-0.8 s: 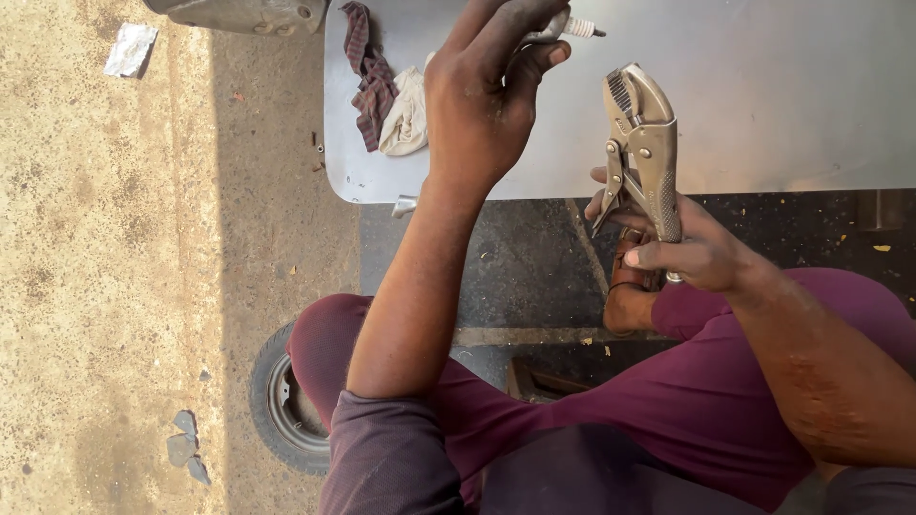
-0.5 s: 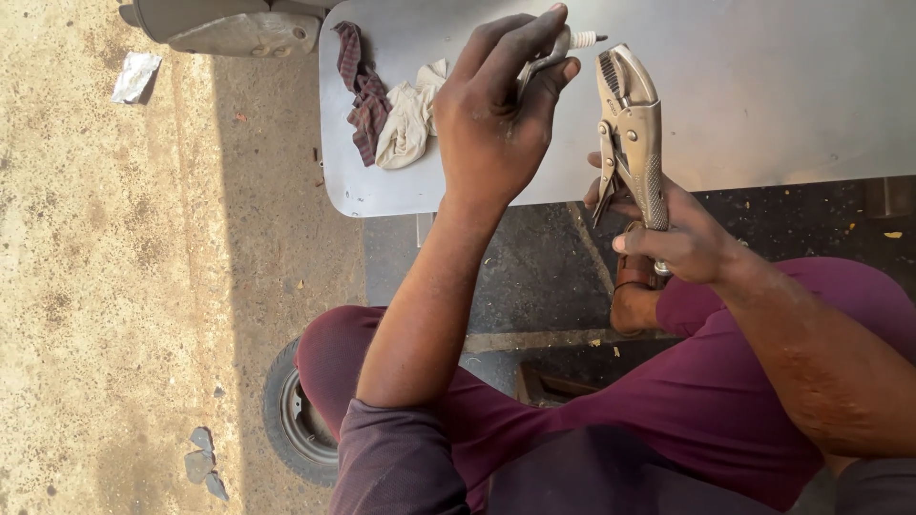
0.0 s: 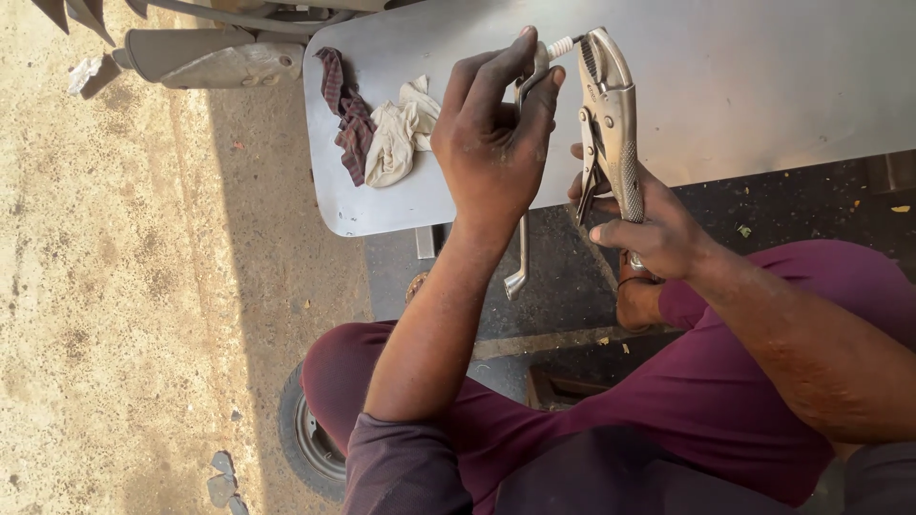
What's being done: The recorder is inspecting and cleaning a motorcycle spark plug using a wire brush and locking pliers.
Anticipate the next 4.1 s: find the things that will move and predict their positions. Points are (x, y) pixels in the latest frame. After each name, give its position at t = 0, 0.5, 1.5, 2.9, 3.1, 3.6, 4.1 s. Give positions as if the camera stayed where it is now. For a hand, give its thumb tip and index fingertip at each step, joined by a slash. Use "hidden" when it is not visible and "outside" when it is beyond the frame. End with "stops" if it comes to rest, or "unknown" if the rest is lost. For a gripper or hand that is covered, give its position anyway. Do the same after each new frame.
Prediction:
metal locking pliers: (611, 129) (603, 130) (586, 120) (562, 111) stops
white ceramic spark plug: (557, 49) (561, 51) (547, 43) (513, 71) stops
long offset ring spanner: (522, 175) (530, 177) (533, 152) (520, 161) stops
left hand: (555, 75)/(532, 33) (560, 80)/(536, 38) (549, 66)/(524, 30) (587, 102)/(596, 116) stops
right hand: (600, 236)/(581, 147) (601, 235)/(579, 150) (580, 199)/(566, 150) (578, 180)/(601, 140) (599, 182)/(628, 175) (611, 164)/(607, 190) (624, 157)/(622, 179)

